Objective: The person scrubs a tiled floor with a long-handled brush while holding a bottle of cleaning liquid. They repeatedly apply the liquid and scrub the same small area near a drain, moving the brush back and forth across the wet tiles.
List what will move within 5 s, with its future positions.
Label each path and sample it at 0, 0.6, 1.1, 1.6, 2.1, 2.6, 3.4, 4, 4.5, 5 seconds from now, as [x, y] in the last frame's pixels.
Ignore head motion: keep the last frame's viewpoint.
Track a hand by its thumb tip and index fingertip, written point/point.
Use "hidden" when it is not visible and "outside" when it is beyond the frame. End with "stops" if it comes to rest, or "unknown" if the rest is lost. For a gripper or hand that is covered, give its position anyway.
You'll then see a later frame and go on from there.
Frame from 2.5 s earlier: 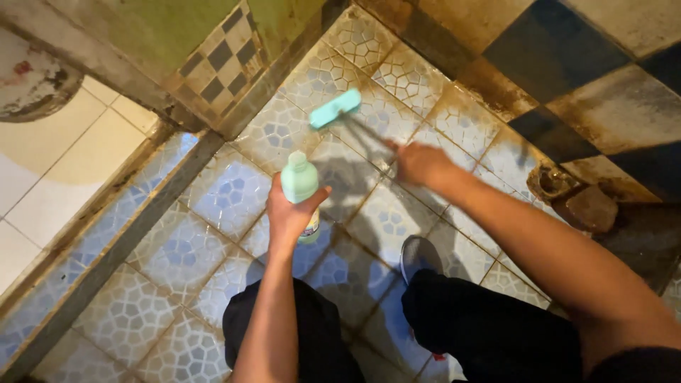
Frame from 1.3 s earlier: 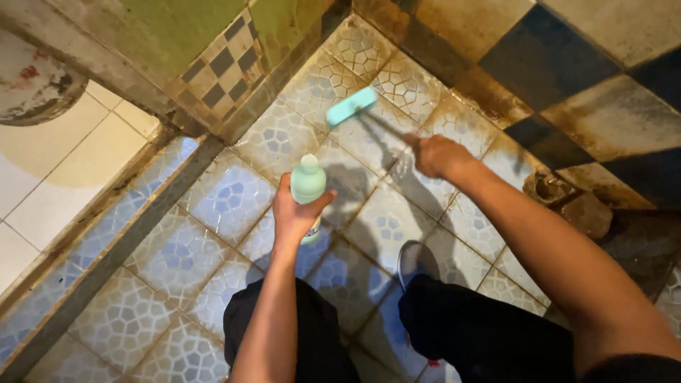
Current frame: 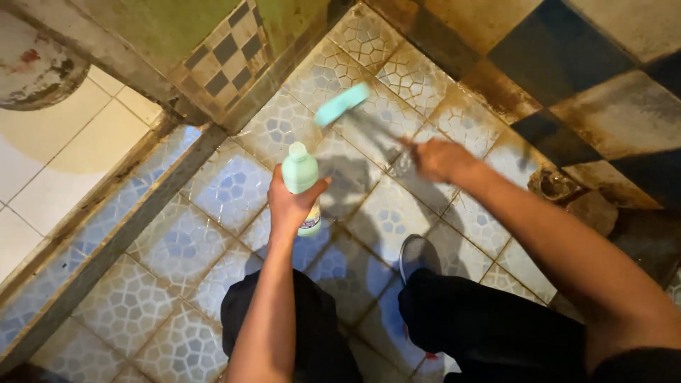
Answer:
long-handled turquoise scrub brush: [373, 123] [395, 105] [369, 133] [390, 108] [359, 151] [352, 154] [404, 146] [424, 142] [431, 126] [435, 117]
mint-green bottle of cleaning liquid: [303, 188] [298, 190] [291, 189] [289, 190] [284, 186] [271, 186] [305, 180] [312, 183] [311, 182] [305, 184]
left hand: [328, 181]/[299, 169] [322, 181]/[289, 166] [316, 181]/[284, 167] [314, 181]/[281, 167] [309, 175]/[276, 162] [299, 177]/[266, 169] [332, 171]/[302, 159] [339, 175]/[309, 162] [339, 177]/[310, 162] [333, 179]/[302, 167]
right hand: [419, 171]/[416, 170] [423, 145]/[413, 132] [407, 166]/[407, 160] [415, 146]/[404, 128] [403, 196]/[402, 191] [402, 191]/[405, 193] [437, 183]/[439, 182] [452, 181]/[451, 169] [456, 171]/[456, 158] [452, 159]/[452, 154]

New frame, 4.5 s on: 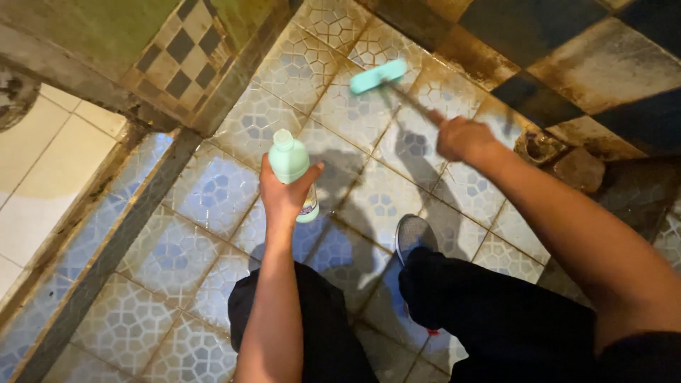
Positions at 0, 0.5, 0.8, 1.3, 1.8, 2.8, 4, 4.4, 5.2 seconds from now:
long-handled turquoise scrub brush: [411, 101] [414, 91] [418, 82] [371, 77] [363, 90] [331, 145] [367, 99] [357, 111] [359, 50]
mint-green bottle of cleaning liquid: [294, 174] [287, 177] [280, 180] [249, 189] [238, 203] [240, 200] [261, 185] stops
left hand: [322, 166]/[290, 154] [315, 168]/[282, 159] [306, 171]/[272, 159] [278, 180]/[243, 174] [264, 189]/[226, 180] [268, 187]/[230, 179] [284, 174]/[251, 167] stops
right hand: [441, 144]/[439, 131] [436, 132]/[435, 128] [430, 121]/[432, 105] [394, 115]/[392, 104] [386, 129]/[391, 122] [380, 190]/[360, 167] [402, 140]/[399, 124] [395, 154]/[388, 125] [379, 106]/[379, 108]

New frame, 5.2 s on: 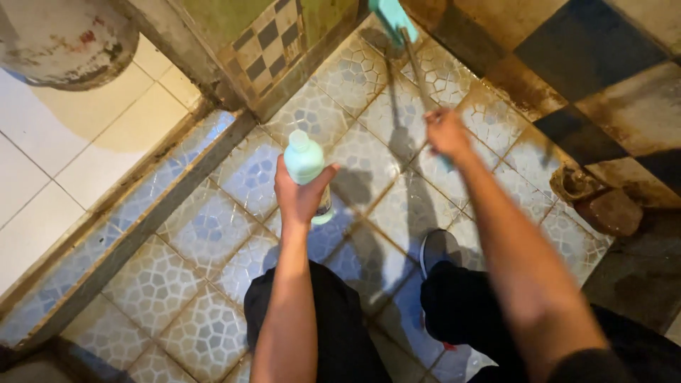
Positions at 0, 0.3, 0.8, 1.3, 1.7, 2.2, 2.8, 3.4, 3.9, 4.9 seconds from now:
long-handled turquoise scrub brush: [416, 68] [339, 108] [343, 92] [332, 118] [335, 118] [354, 85] [345, 97] [348, 79] [368, 59] [361, 66]
mint-green bottle of cleaning liquid: [309, 176] [294, 176] [277, 179] [292, 179] [293, 180] [298, 178] [300, 176] [294, 177] [288, 181] [286, 179]
left hand: [336, 168]/[303, 155] [325, 167]/[288, 156] [307, 171]/[270, 162] [320, 168]/[283, 157] [321, 169]/[286, 158] [326, 169]/[291, 159] [327, 168]/[292, 159] [322, 170]/[287, 158] [318, 171]/[282, 160] [314, 170]/[277, 159]
right hand: [425, 122]/[424, 123] [349, 155]/[344, 159] [341, 145]/[339, 150] [334, 171]/[338, 159] [337, 171]/[338, 155] [358, 134]/[357, 141] [347, 146]/[351, 149] [345, 135]/[352, 125] [351, 113]/[356, 106] [354, 104]/[357, 89]

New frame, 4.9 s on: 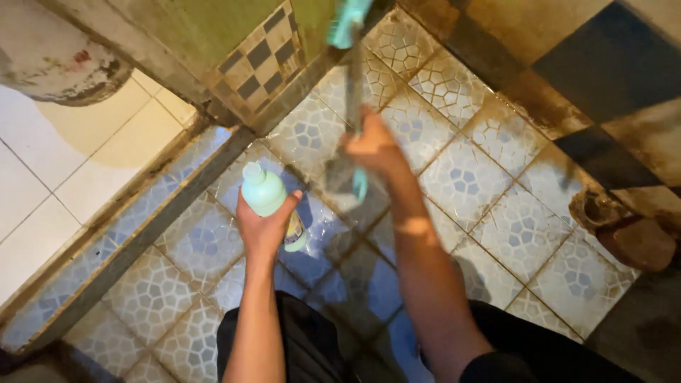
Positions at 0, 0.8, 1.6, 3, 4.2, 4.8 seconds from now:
long-handled turquoise scrub brush: [354, 83] [329, 106] [336, 90] [336, 92] [365, 57] [351, 89]
mint-green bottle of cleaning liquid: [272, 203] [265, 209] [267, 211] [256, 210] [267, 204] [267, 207]
left hand: [301, 194]/[265, 181] [297, 197]/[257, 182] [297, 199]/[258, 185] [287, 198]/[249, 188] [293, 193]/[257, 182] [297, 195]/[255, 183]
right hand: [345, 125]/[351, 106] [311, 168]/[327, 135] [316, 153]/[323, 121] [314, 166]/[333, 143] [342, 113]/[355, 92] [341, 129]/[347, 124]

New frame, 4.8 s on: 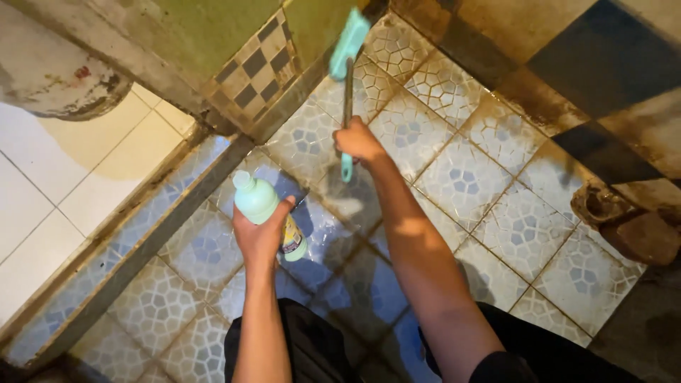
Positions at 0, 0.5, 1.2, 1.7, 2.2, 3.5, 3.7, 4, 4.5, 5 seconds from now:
long-handled turquoise scrub brush: [348, 94] [342, 89] [326, 122] [335, 108] [336, 99] [304, 145] [300, 157] [302, 144] [304, 139] [293, 168]
mint-green bottle of cleaning liquid: [267, 213] [264, 212] [255, 223] [235, 226] [233, 227] [237, 224] [237, 222] [242, 217] [243, 219] [232, 224]
left hand: [296, 200]/[255, 190] [293, 203]/[253, 191] [284, 208]/[244, 199] [264, 210]/[228, 205] [264, 213]/[227, 207] [263, 204]/[222, 199] [264, 206]/[224, 200] [272, 205]/[230, 198] [273, 206]/[232, 198] [263, 210]/[225, 205]
right hand: [339, 133]/[345, 128] [330, 137]/[336, 129] [312, 171]/[313, 175] [321, 159]/[324, 164] [321, 152]/[330, 156] [298, 204]/[300, 194] [296, 209]/[298, 203] [293, 213]/[293, 207] [292, 205]/[297, 196] [282, 225]/[293, 211]

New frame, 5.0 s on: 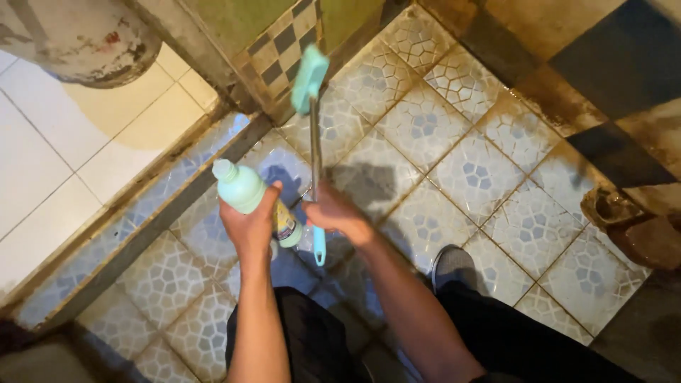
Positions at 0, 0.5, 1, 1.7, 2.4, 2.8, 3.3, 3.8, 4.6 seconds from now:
long-handled turquoise scrub brush: [315, 149] [318, 131] [325, 124] [323, 139] [340, 118] [341, 144] [372, 122] [372, 114] [330, 108]
mint-green bottle of cleaning liquid: [253, 200] [253, 202] [260, 203] [260, 203] [265, 204] [296, 189] [290, 166] [287, 183] [239, 195]
left hand: [285, 188]/[246, 181] [284, 188]/[242, 181] [290, 189]/[249, 180] [291, 190]/[252, 181] [297, 190]/[257, 179] [316, 163]/[292, 163] [312, 134]/[299, 148] [295, 150]/[286, 166] [253, 178]/[222, 180]
right hand: [302, 205]/[312, 192] [301, 207]/[311, 197] [304, 197]/[314, 182] [313, 188]/[317, 192] [326, 161]/[331, 166] [339, 185]/[339, 192] [371, 178]/[370, 171] [368, 154]/[365, 158] [317, 176]/[318, 175]

